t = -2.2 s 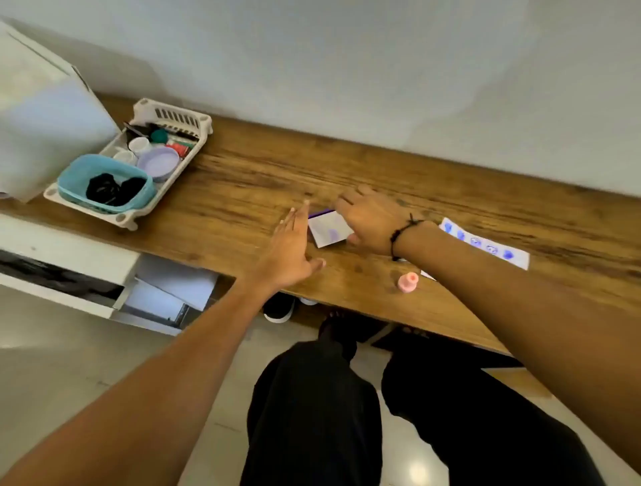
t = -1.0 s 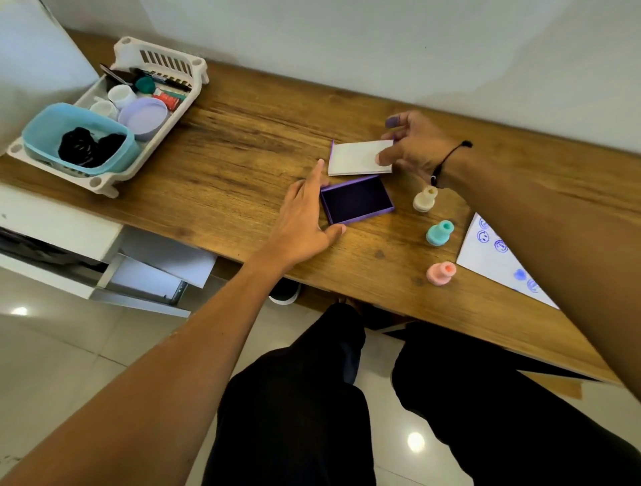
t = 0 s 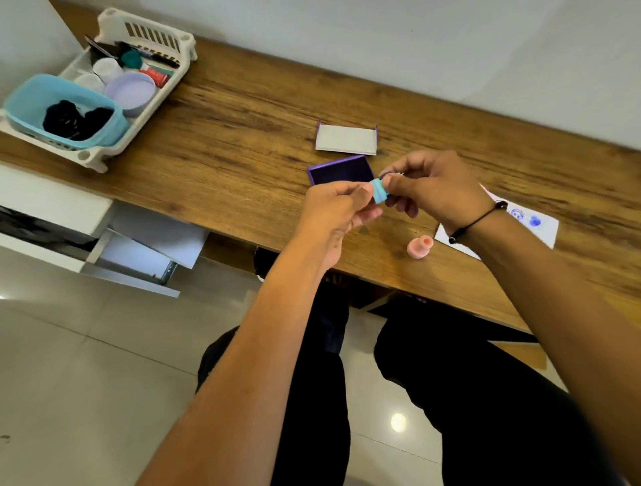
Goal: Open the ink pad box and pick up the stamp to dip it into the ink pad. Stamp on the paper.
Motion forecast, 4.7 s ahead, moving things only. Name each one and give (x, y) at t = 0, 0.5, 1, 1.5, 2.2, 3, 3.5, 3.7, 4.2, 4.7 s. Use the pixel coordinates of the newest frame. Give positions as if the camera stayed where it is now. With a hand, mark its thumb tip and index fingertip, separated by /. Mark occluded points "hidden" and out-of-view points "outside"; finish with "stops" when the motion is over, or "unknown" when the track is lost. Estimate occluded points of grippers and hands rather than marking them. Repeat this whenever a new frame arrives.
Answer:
teal stamp: (384, 188) (348, 161) hidden hidden (500, 166) (485, 232) hidden hidden hidden (564, 206)
teal stamp cap: (377, 191) (312, 186) (306, 157) (307, 161) (404, 173) hidden hidden hidden hidden (465, 202)
left hand: (371, 189)/(376, 192) (308, 179)/(309, 180) (301, 148)/(303, 152) (302, 149)/(303, 154) (408, 174)/(420, 170) (459, 210)/(482, 210) (462, 214)/(490, 208) (464, 211)/(494, 206) (459, 210)/(487, 206) (459, 204)/(480, 203)
right hand: (382, 178)/(380, 180) (346, 154)/(343, 148) (327, 186)/(318, 164) (324, 188)/(317, 164) (500, 169)/(497, 162) (488, 231)/(485, 220) (476, 236)/(470, 217) (475, 239)/(473, 219) (477, 238)/(472, 220) (552, 202)/(562, 203)

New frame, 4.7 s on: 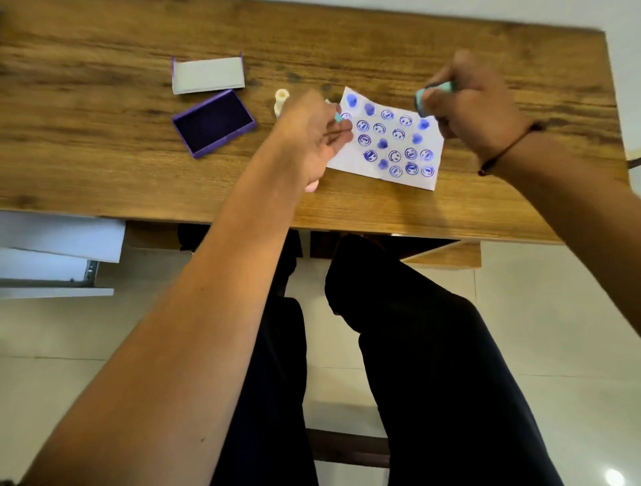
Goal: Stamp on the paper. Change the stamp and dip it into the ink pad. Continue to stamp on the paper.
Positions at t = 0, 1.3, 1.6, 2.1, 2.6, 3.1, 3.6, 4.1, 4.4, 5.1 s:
teal stamp: (431, 97) (184, 90) (201, 108) (188, 128) (203, 128) (414, 121) (377, 145) (357, 154) (354, 162) (348, 166)
teal stamp cap: (339, 117) (187, 159) (189, 149) (215, 134) (247, 115) (288, 90) (341, 126) (335, 126) stops
left hand: (328, 120)/(349, 114) (171, 163)/(198, 153) (176, 156)/(204, 145) (166, 157)/(194, 149) (173, 156)/(198, 147) (290, 97)/(310, 87) (331, 125)/(348, 118) (327, 123)/(340, 118) (328, 129)/(339, 120) (325, 125)/(333, 117)
right hand: (414, 95)/(422, 94) (187, 85)/(192, 78) (194, 95)/(193, 90) (192, 131)/(182, 120) (203, 125)/(193, 116) (419, 102)/(416, 116) (380, 143)/(376, 134) (364, 152)/(357, 141) (361, 157)/(354, 144) (353, 166)/(329, 137)

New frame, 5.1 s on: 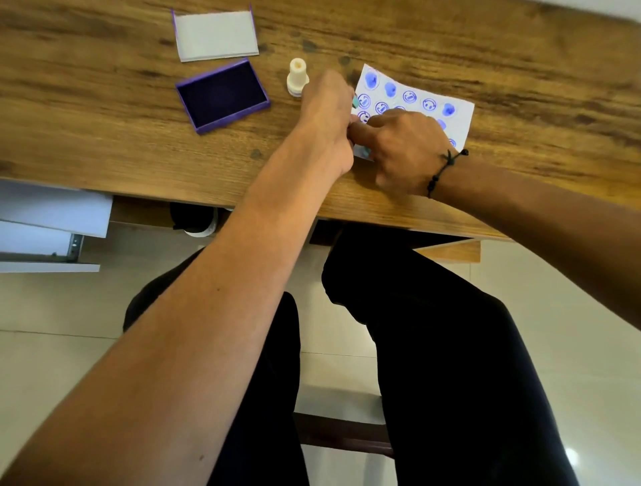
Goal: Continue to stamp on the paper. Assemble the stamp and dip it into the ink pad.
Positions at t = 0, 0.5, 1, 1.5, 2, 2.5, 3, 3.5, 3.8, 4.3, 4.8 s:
teal stamp: (365, 151) (428, 93) (419, 114) (409, 138) (370, 135) (344, 104) (319, 99) (314, 118) stops
teal stamp cap: (356, 101) (340, 83) (342, 86) (346, 110) (353, 142) (326, 112) (308, 109) (309, 129) stops
pink stamp: (323, 163) (323, 163) (323, 163) (323, 163) (323, 163) (323, 163) (323, 163) (323, 163) (319, 161) (281, 101) (232, 55)
pink stamp cap: (319, 169) (319, 169) (319, 169) (319, 169) (319, 169) (319, 169) (319, 169) (319, 169) (314, 172) (272, 107) (166, 85)
left hand: (344, 104)/(356, 95) (330, 86)/(352, 80) (336, 88)/(363, 91) (338, 103)/(352, 113) (351, 140)/(353, 147) (318, 116)/(329, 120) (262, 109)/(270, 103) (261, 117)/(275, 104) (264, 121)/(276, 107) (265, 108)/(269, 115) (151, 73)/(154, 83)
right hand: (370, 152)/(345, 118) (419, 98)/(416, 83) (422, 114)/(426, 108) (410, 136)/(420, 138) (370, 125)/(369, 122) (334, 100)/(331, 98) (313, 91)/(311, 81) (334, 92)/(318, 78) (306, 164)/(314, 148) (277, 88)/(272, 94) (224, 39)/(221, 37)

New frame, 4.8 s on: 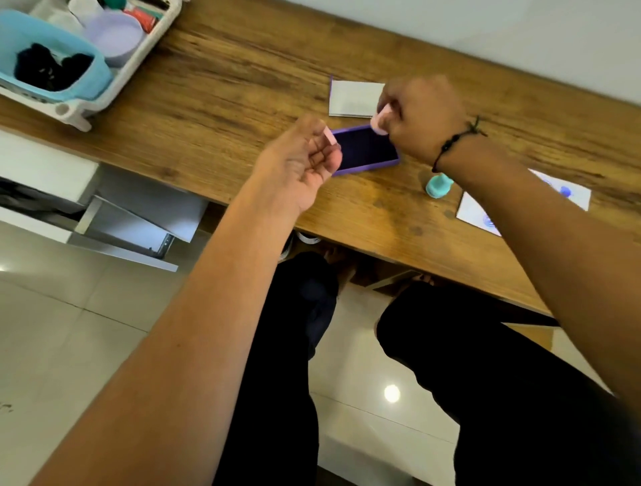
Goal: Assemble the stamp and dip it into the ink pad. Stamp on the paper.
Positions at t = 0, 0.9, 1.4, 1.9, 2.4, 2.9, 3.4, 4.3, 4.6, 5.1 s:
pink stamp: (382, 119) (405, 109) (419, 102) (511, 193) (495, 199) hidden hidden (518, 183) (583, 211) (540, 217)
pink stamp cap: (330, 135) (342, 119) (369, 133) (481, 204) (461, 198) (459, 200) (462, 200) (471, 200) (464, 199) (511, 217)
left hand: (327, 126)/(330, 134) (339, 109)/(344, 118) (366, 125)/(381, 136) (483, 206)/(494, 212) (467, 196)/(475, 199) (463, 193)/(473, 194) (464, 192)/(476, 195) (470, 190)/(484, 198) (468, 196)/(478, 200) (509, 216)/(521, 229)
right hand: (387, 108)/(380, 105) (354, 158)/(363, 147) (417, 103)/(411, 96) (509, 193)/(504, 189) (494, 192)/(494, 188) (483, 200)/(481, 189) (473, 208)/(476, 202) (519, 183)/(510, 177) (571, 206)/(602, 211) (536, 207)/(544, 210)

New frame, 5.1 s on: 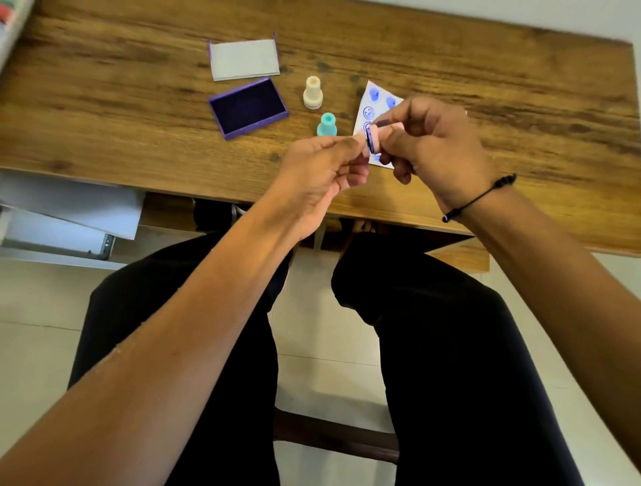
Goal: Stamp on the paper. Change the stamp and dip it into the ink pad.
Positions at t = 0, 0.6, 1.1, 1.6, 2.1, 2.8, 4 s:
pink stamp: (384, 135) (350, 154) (338, 153) stops
pink stamp cap: (365, 141) (342, 161) (336, 163) stops
cream stamp: (312, 92) (312, 92) (312, 92) (278, 71) (234, 83) (239, 107) (327, 26)
cream stamp cap: (312, 103) (312, 103) (312, 103) (277, 77) (233, 97) (201, 96) (278, 105)
left hand: (363, 141)/(373, 150) (319, 134)/(325, 157) (296, 106)/(308, 123) (266, 83)/(274, 93) (221, 92)/(226, 95) (188, 86)/(185, 95) (269, 92)/(282, 105)
right hand: (381, 128)/(380, 127) (343, 148)/(347, 145) (319, 72)/(346, 77) (277, 67)/(275, 68) (226, 86)/(226, 80) (237, 103)/(235, 84) (317, 28)/(318, 22)

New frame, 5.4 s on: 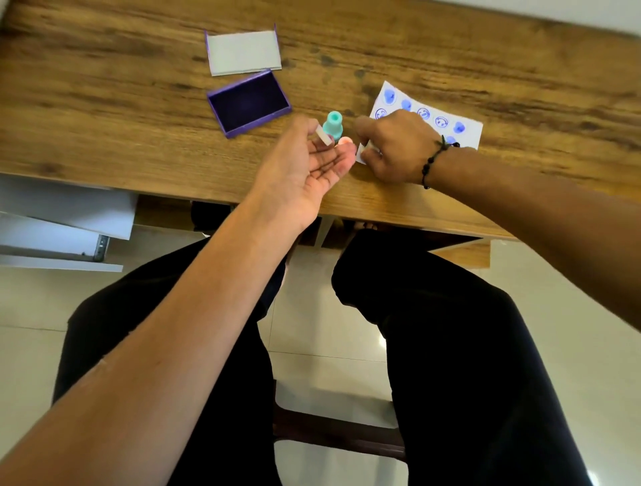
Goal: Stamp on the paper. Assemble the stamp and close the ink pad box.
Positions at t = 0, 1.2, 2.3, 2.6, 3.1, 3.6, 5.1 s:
cream stamp: hidden hidden (406, 108) (384, 109) (304, 78) (295, 93) (295, 93)
cream stamp cap: (324, 134) (332, 111) (387, 116) (370, 112) (298, 87) (294, 102) (294, 102)
left hand: (319, 123)/(341, 139) (330, 97)/(350, 115) (381, 115)/(388, 125) (362, 111)/(371, 123) (273, 88)/(274, 85) (219, 100)/(229, 90) (216, 79)/(205, 62)
right hand: (366, 146)/(356, 133) (372, 140)/(368, 133) (406, 94)/(406, 98) (383, 96)/(386, 98) (298, 72)/(303, 70) (263, 52)/(266, 22) (267, 54)/(260, 41)

